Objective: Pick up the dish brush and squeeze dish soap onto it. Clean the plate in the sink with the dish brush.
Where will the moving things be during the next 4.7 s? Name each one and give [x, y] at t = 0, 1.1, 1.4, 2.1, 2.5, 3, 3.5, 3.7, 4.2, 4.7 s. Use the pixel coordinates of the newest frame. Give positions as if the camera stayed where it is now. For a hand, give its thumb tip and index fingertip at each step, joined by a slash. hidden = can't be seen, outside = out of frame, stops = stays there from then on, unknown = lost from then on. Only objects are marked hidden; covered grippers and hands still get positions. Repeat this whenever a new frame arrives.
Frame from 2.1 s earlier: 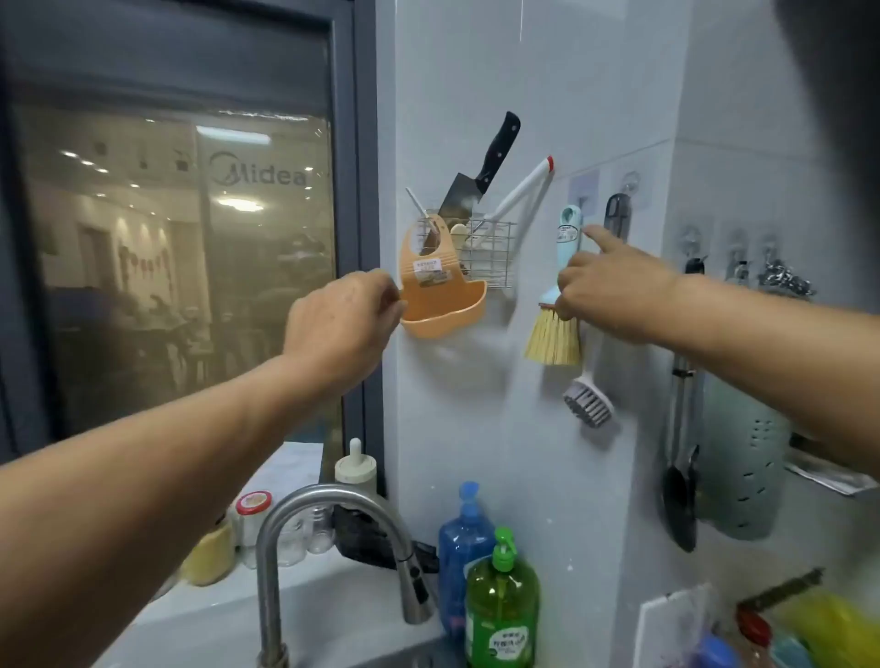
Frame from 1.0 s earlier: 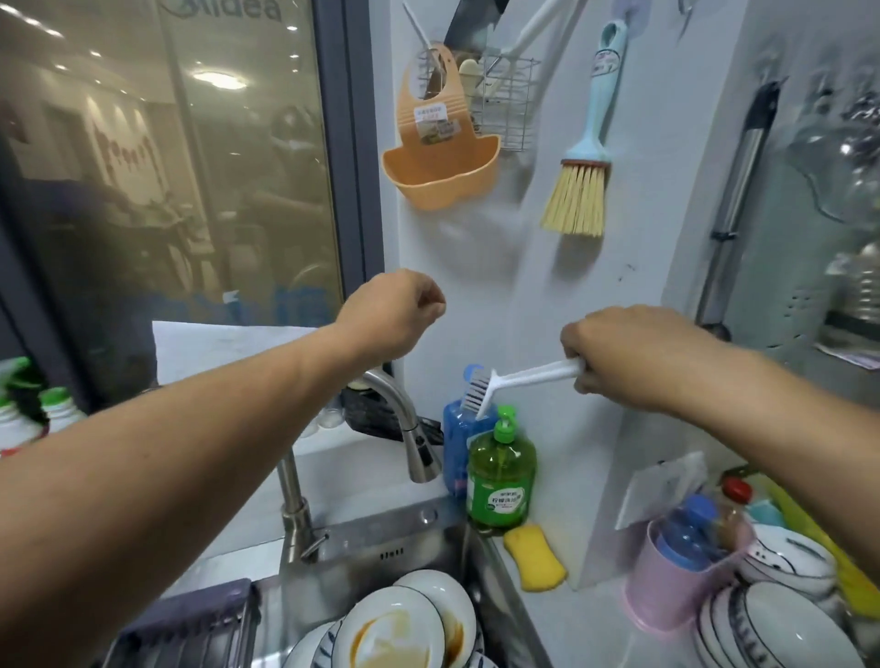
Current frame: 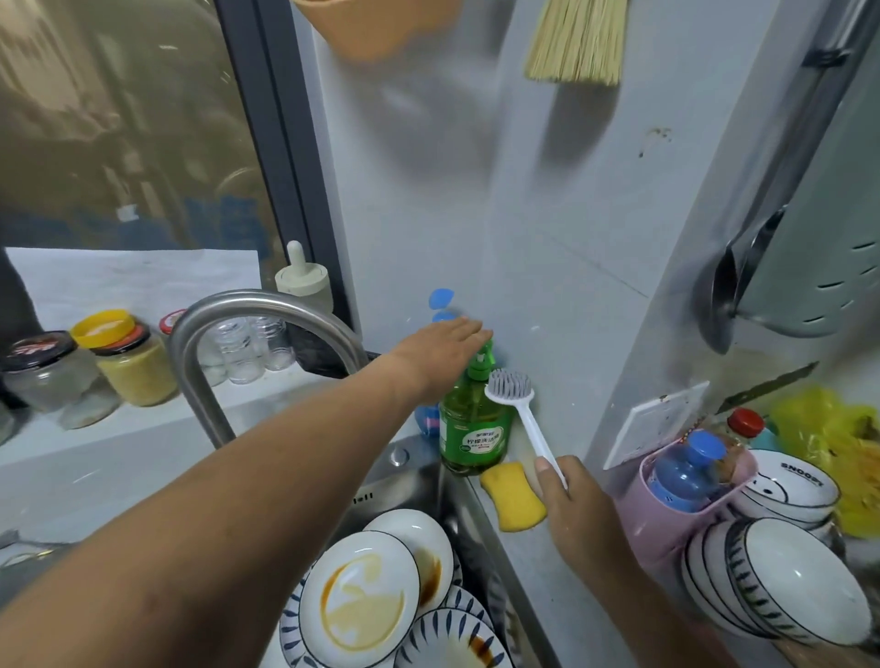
white dish brush: [550, 464] [553, 451] [540, 453] [476, 481] [429, 495] [402, 505] [402, 515] [407, 524] [425, 537] [442, 551]
curved steel faucet spout: [253, 303] [253, 303] [253, 303] [162, 343] [111, 352] [49, 342] [38, 337] stops
left hand: [438, 361]/[488, 318] [424, 369]/[462, 316] [396, 390]/[421, 366] [315, 469]/[331, 465] [243, 557]/[233, 467] [101, 550]/[88, 449] [267, 591]/[269, 551] [300, 608]/[282, 595] [335, 619]/[337, 612] [324, 611]/[305, 615]
right hand: [543, 460]/[551, 492] [549, 456]/[554, 484] [537, 465]/[544, 497] [472, 482]/[480, 510] [427, 502]/[449, 535] [401, 509]/[410, 548] [400, 526]/[415, 554] [404, 541]/[420, 565] [417, 548]/[449, 566] [435, 562]/[455, 585]

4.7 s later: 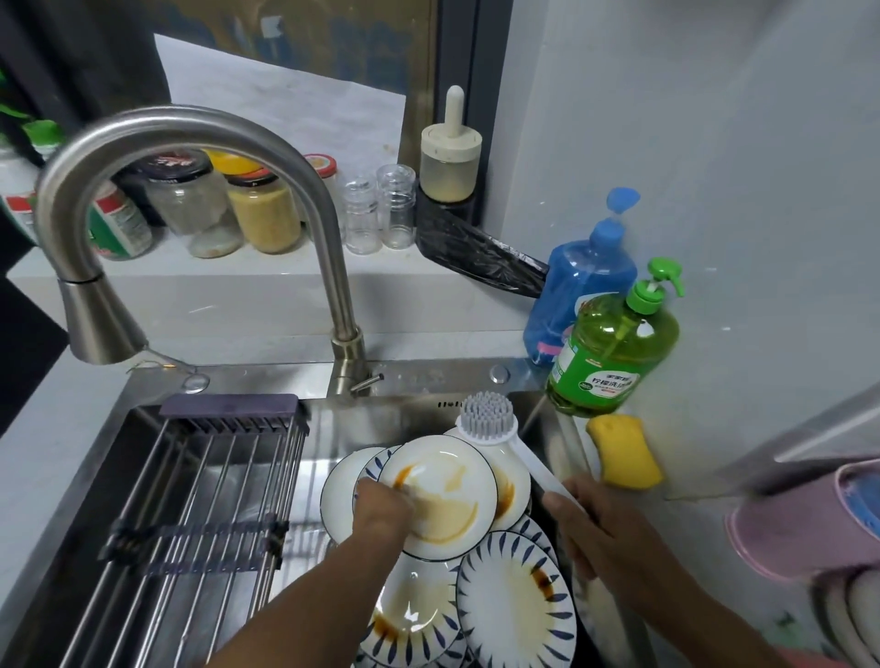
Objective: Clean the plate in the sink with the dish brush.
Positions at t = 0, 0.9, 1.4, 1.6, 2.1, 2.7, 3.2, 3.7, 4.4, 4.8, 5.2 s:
white dish brush: [554, 488] [516, 502] [520, 637] [505, 559] [548, 622] outside [519, 537] [529, 570] [505, 563] [606, 629] [574, 560]
white plate with thin dark rim: [436, 497] [422, 501] [371, 550] [406, 612] [377, 582] [370, 590] [390, 624] [368, 610] outside [431, 578] [534, 594]
left hand: [398, 496]/[378, 492] [388, 532]/[396, 494] [338, 613]/[353, 513] [354, 664]/[376, 544] [348, 600]/[347, 540] [302, 535]/[344, 521] [326, 534]/[357, 519] [311, 523]/[344, 511] [353, 543]/[389, 541] [379, 480]/[400, 472] [452, 493]/[476, 500]
right hand: [547, 497]/[564, 527] [517, 510]/[501, 480] [515, 617]/[474, 591] [509, 564]/[443, 506] [542, 613]/[504, 574] outside/[427, 636] [522, 543]/[465, 488] [519, 569]/[484, 520] [500, 566]/[446, 518] [610, 627]/[555, 586] [554, 546]/[522, 499]

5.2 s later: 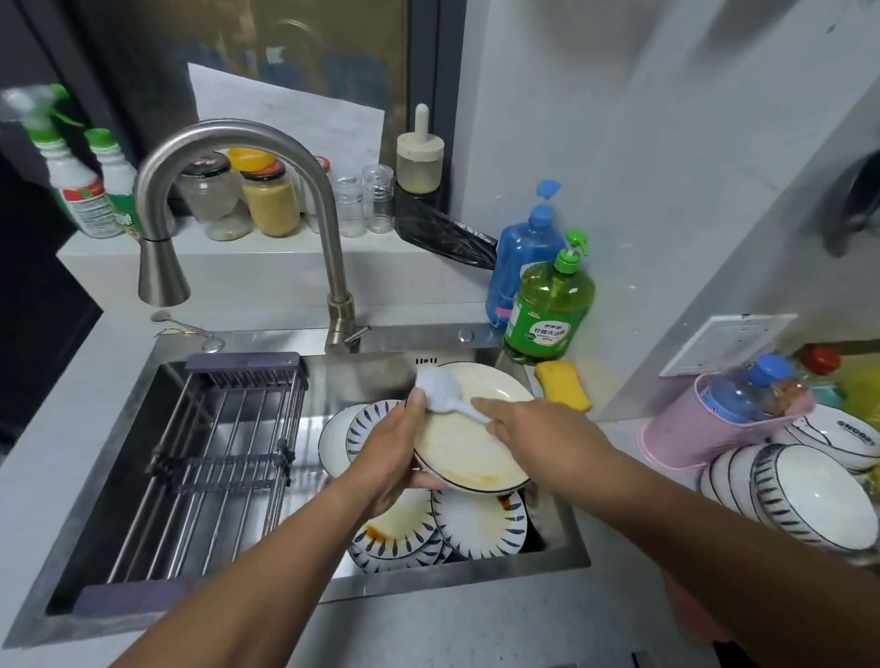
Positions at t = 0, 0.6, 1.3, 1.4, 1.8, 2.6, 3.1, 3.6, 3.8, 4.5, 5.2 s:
white dish brush: [506, 427] [627, 383] [624, 409] [613, 409] [569, 400] [521, 401] [465, 422] [494, 434] [465, 447] [492, 411] [465, 474]
white plate with thin dark rim: [473, 428] [565, 472] [594, 470] [597, 467] [595, 474] stops
blue-striped plate: [480, 518] [480, 518] [480, 518] [480, 518] [480, 509] [456, 446] [426, 423] [387, 407] [393, 411] [405, 435] [387, 412]
left hand: [423, 388]/[441, 402] [525, 426]/[530, 434] [560, 431]/[550, 429] [561, 426]/[557, 425] [448, 464]/[426, 463] [418, 455]/[424, 444] [402, 462]/[409, 428] [374, 457]/[371, 412] [378, 463]/[376, 419] [375, 486]/[387, 435] [336, 405]/[370, 416]
right hand: [492, 416]/[472, 392] [610, 387]/[613, 385] [609, 410]/[612, 418] [605, 421]/[598, 416] [562, 407]/[555, 404] [521, 398]/[499, 402] [466, 417]/[448, 401] [488, 428]/[477, 425] [457, 444]/[446, 437] [487, 410]/[469, 392] [459, 466]/[453, 468]

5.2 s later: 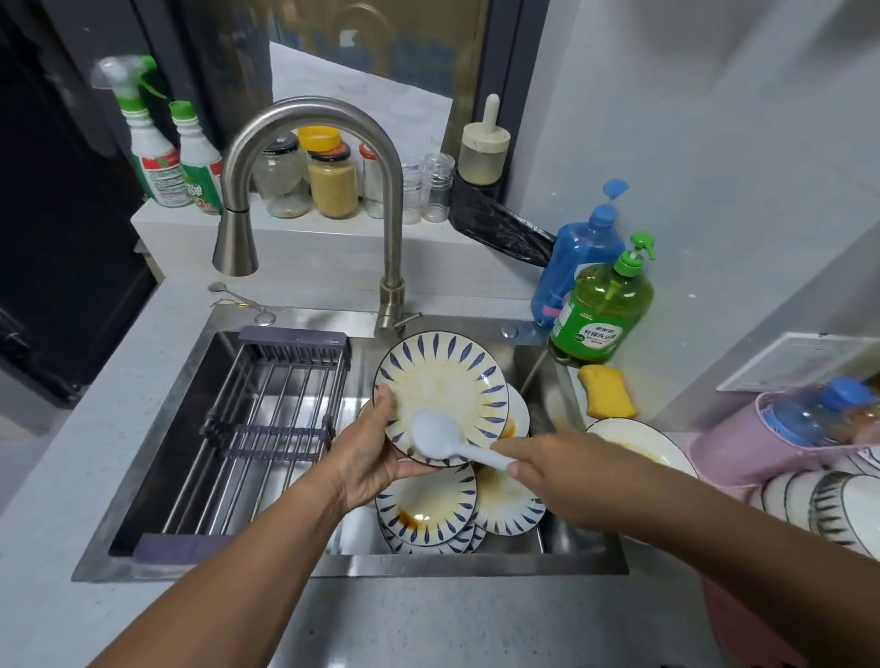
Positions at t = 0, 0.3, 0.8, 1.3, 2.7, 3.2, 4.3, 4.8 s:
white dish brush: [518, 467] [512, 412] [558, 446] [561, 443] [685, 482] [763, 424] [685, 400] [672, 350]
blue-striped plate: [440, 398] [460, 419] [443, 421] [448, 402] [569, 429] [617, 476] [633, 490] [633, 490]
left hand: [390, 387]/[419, 401] [409, 392]/[438, 410] [391, 386]/[418, 402] [404, 369]/[422, 378] [532, 374]/[546, 392] [582, 409]/[594, 439] [550, 312]/[564, 274] [579, 259]/[660, 222]
right hand: [514, 458]/[505, 460] [506, 407]/[492, 395] [554, 446]/[526, 438] [555, 435]/[539, 434] [678, 476]/[664, 468] [745, 413]/[723, 408] [674, 391]/[667, 416] [659, 340]/[656, 368]

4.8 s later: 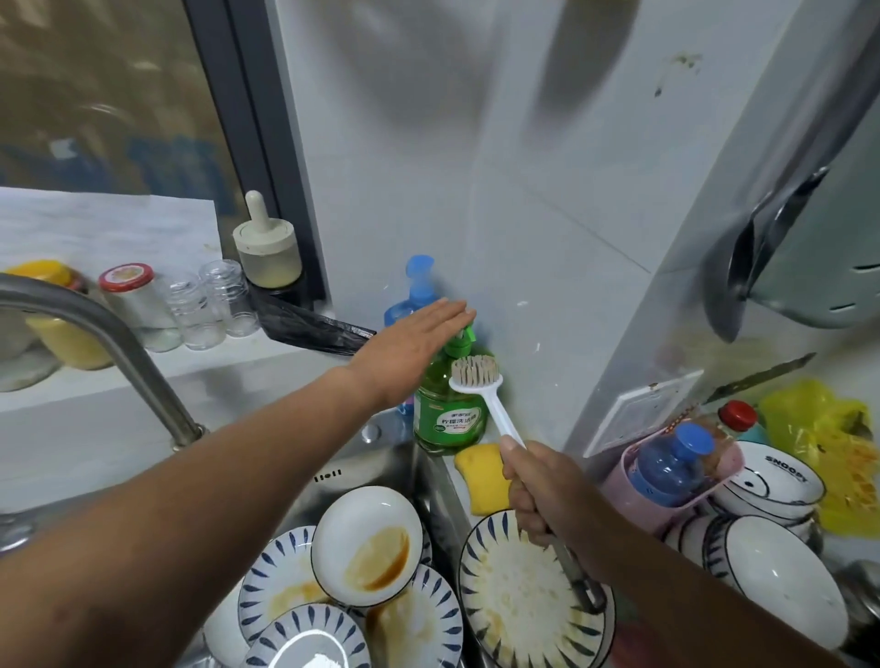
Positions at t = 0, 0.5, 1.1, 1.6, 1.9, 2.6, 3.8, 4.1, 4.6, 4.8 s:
white dish brush: [517, 446] [514, 428] [481, 487] [411, 538] [377, 554] [399, 633] outside [351, 616] [340, 621] outside
blue-striped plate: [309, 650] [309, 650] [309, 650] [309, 650] outside [290, 631] outside outside outside outside
left hand: [400, 354]/[469, 298] [409, 351]/[469, 300] [325, 486]/[340, 463] [252, 630]/[261, 592] [282, 636]/[279, 633] outside/[249, 645] outside outside outside outside
right hand: [501, 437]/[506, 473] [502, 425]/[505, 457] [470, 490]/[483, 522] [399, 540]/[418, 576] [367, 558]/[388, 593] [382, 627]/[350, 600] outside/[219, 662] [370, 622]/[315, 608] [347, 635]/[298, 613] outside

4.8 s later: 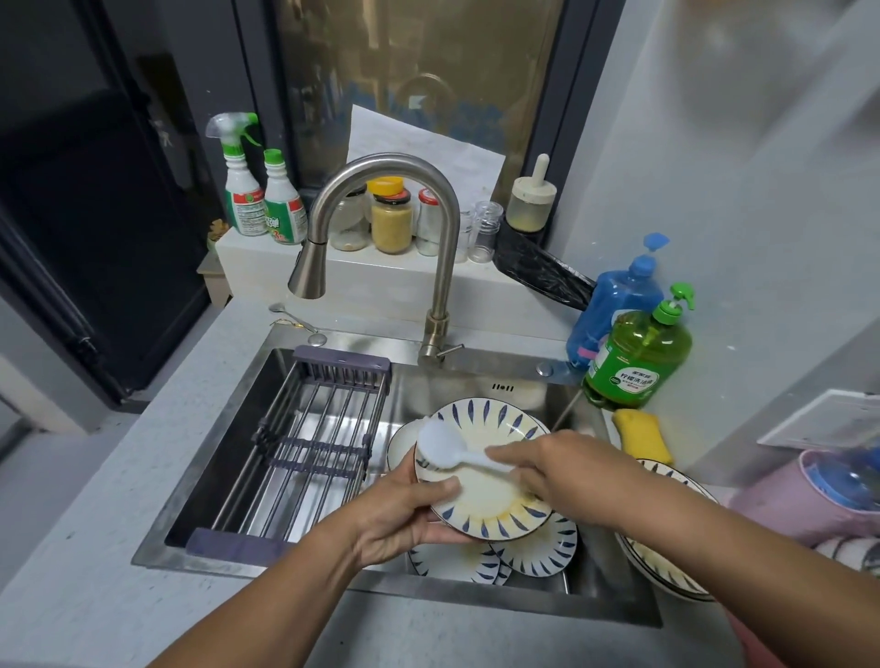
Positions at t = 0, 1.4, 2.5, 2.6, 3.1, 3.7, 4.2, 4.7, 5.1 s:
white dish brush: [517, 471] [552, 436] [553, 510] [522, 501] [533, 471] [671, 446] [777, 458] [762, 467] [722, 464]
blue-striped plate: [485, 468] [481, 461] [469, 438] [478, 438] [504, 455] [583, 487] [682, 500] [698, 506] [698, 503]
left hand: [463, 495]/[463, 454] [438, 439]/[447, 439] [427, 413]/[439, 414] [429, 412]/[444, 414] [440, 417]/[475, 441] [517, 430]/[540, 452] [613, 448]/[618, 474] [633, 467]/[625, 481] [603, 460]/[571, 445]
right hand: [514, 464]/[482, 443] [552, 439]/[519, 419] [554, 504]/[526, 498] [522, 497]/[499, 491] [526, 467]/[500, 449] [662, 443]/[631, 415] [765, 453]/[747, 426] [758, 464]/[730, 436] [720, 460]/[698, 434]

